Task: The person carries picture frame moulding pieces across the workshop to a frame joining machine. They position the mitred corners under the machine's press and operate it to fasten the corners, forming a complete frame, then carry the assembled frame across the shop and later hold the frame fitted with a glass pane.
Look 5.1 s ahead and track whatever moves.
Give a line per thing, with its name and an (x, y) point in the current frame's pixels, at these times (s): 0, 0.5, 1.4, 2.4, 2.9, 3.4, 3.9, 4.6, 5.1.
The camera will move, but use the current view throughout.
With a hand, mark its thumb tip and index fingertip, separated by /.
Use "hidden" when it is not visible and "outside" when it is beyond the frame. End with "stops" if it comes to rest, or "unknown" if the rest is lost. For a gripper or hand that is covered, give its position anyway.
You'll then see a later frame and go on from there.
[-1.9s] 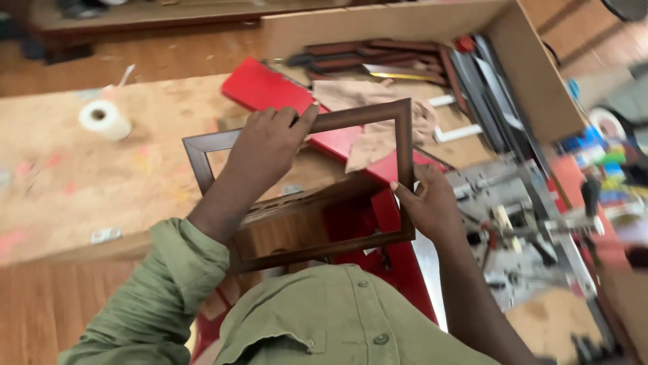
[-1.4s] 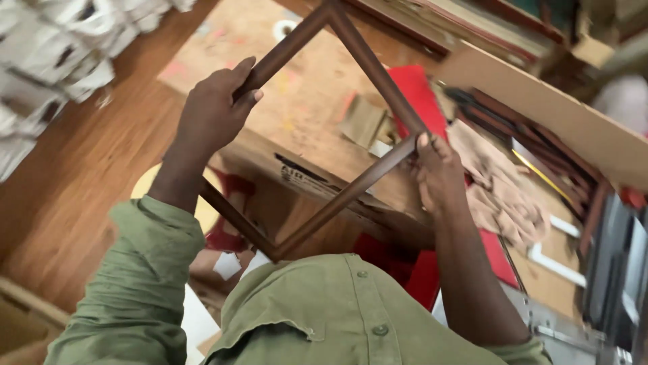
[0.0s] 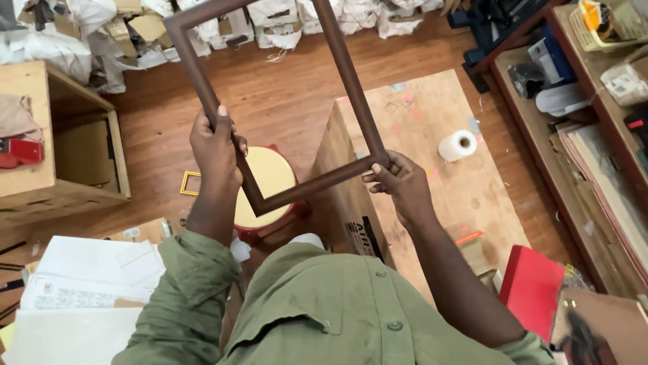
brown picture frame with grey back: (280, 86) (294, 95) outside outside outside outside outside outside outside
left hand: (221, 107)/(226, 110) (239, 112)/(243, 122) outside outside outside outside outside outside outside
right hand: (376, 167)/(373, 155) (378, 123)/(381, 95) outside outside outside outside outside outside outside

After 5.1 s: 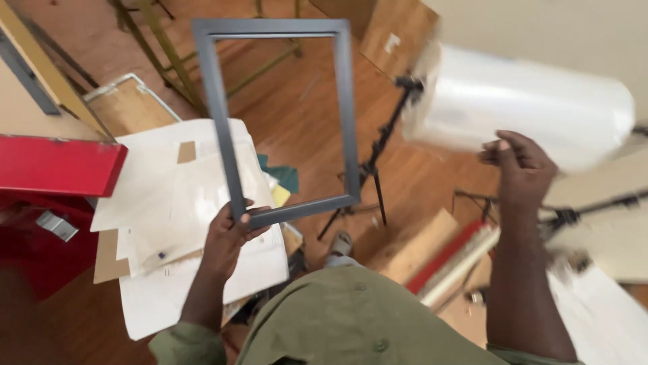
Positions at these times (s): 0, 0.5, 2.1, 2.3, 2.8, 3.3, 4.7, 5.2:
brown picture frame with grey back: (283, 122) (261, 36) outside outside outside outside outside outside
left hand: (245, 212)/(251, 203) (236, 92)/(256, 81) (258, 6)/(248, 9) outside outside outside outside outside
right hand: (505, 141)/(502, 132) (475, 81)/(470, 61) unknown

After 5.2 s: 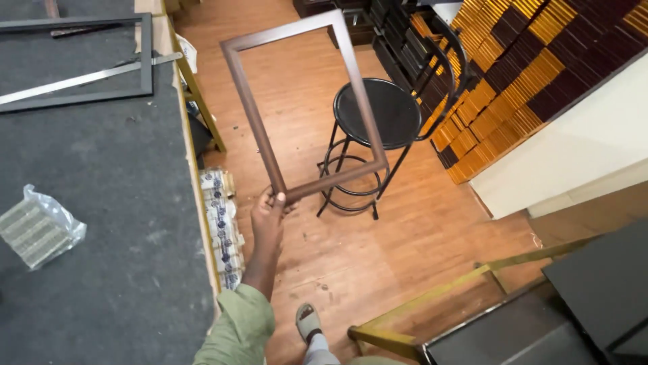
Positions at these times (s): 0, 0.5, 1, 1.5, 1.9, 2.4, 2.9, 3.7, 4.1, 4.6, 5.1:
brown picture frame with grey back: (307, 106) (287, 94) (311, 40) outside outside outside outside outside outside outside outside
left hand: (280, 193)/(280, 185) (246, 177)/(248, 165) (254, 117)/(257, 110) (220, 24)/(219, 26) outside outside outside outside outside outside outside
right hand: (590, 360)/(586, 352) (460, 243)/(458, 241) (371, 58)/(370, 45) outside outside outside outside outside outside outside outside

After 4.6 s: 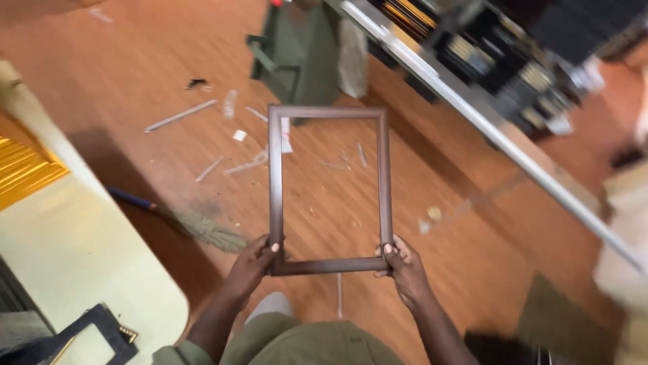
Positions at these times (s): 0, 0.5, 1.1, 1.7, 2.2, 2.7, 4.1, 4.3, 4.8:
brown picture frame with grey back: (330, 190) (262, 46) outside outside outside outside outside outside outside
left hand: (275, 245)/(283, 241) (224, 110)/(228, 109) outside outside outside outside outside outside outside
right hand: (385, 245)/(378, 239) (314, 94)/(311, 89) outside outside outside outside outside outside outside

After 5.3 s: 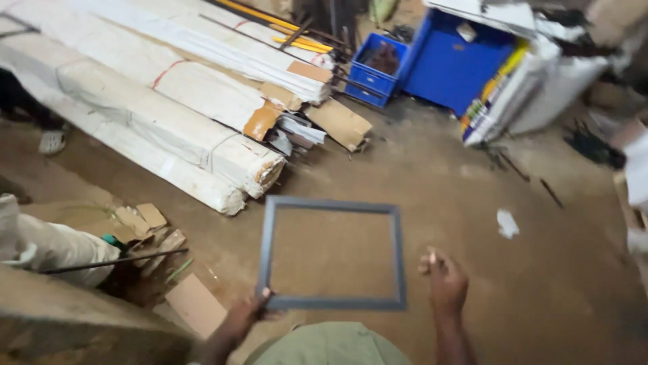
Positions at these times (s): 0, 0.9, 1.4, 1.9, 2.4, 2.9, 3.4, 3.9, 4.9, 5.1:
brown picture frame with grey back: (332, 253) (168, 149) (104, 109) (38, 96) (32, 110) outside (1, 107) outside outside outside
left hand: (263, 294)/(274, 297) (182, 194)/(185, 196) (113, 157)/(124, 157) (55, 133)/(69, 135) (60, 123)/(73, 129) (29, 110)/(41, 116) (38, 115)/(49, 120) (32, 116)/(43, 121) (26, 116)/(39, 122) (24, 115)/(36, 120)
right hand: (428, 257)/(426, 251) (234, 69)/(230, 71) (133, 35)/(135, 42) outside outside outside outside outside outside outside

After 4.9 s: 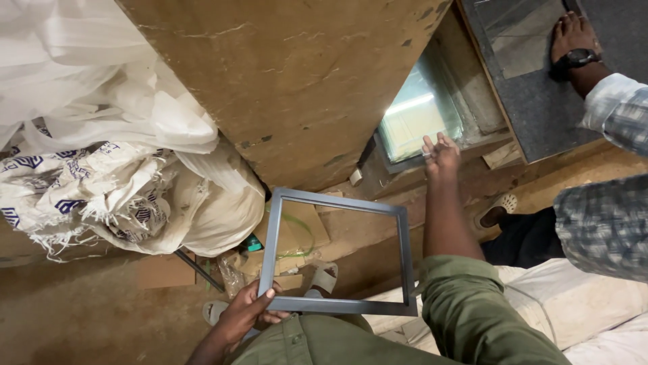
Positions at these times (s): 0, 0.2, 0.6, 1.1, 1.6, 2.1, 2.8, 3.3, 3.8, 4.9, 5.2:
brown picture frame with grey back: (338, 251) (340, 252) (341, 252) (343, 251) (342, 254) (342, 244) (356, 240) (351, 237) (347, 229) (352, 237) (354, 235)
clear glass pane: (420, 109) (425, 106) (428, 109) (435, 113) (491, 140) (533, 216) (372, 232) (366, 227) (363, 216) (357, 239) (354, 238)
left hand: (273, 289)/(278, 292) (273, 289)/(278, 291) (275, 289)/(279, 291) (277, 290)/(282, 292) (265, 272)/(274, 283) (268, 264)/(281, 271) (261, 266)/(281, 270) (256, 268)/(278, 272) (251, 265)/(274, 267) (260, 279)/(263, 275) (260, 277)/(264, 272)
right hand: (442, 141)/(445, 136) (440, 142)/(443, 134) (444, 144)/(447, 138) (448, 148)/(449, 138) (507, 175)/(514, 169) (555, 250)/(561, 237) (455, 275)/(450, 258) (448, 268)/(442, 253) (445, 265)/(441, 248) (450, 273)/(459, 238) (448, 271)/(493, 231)

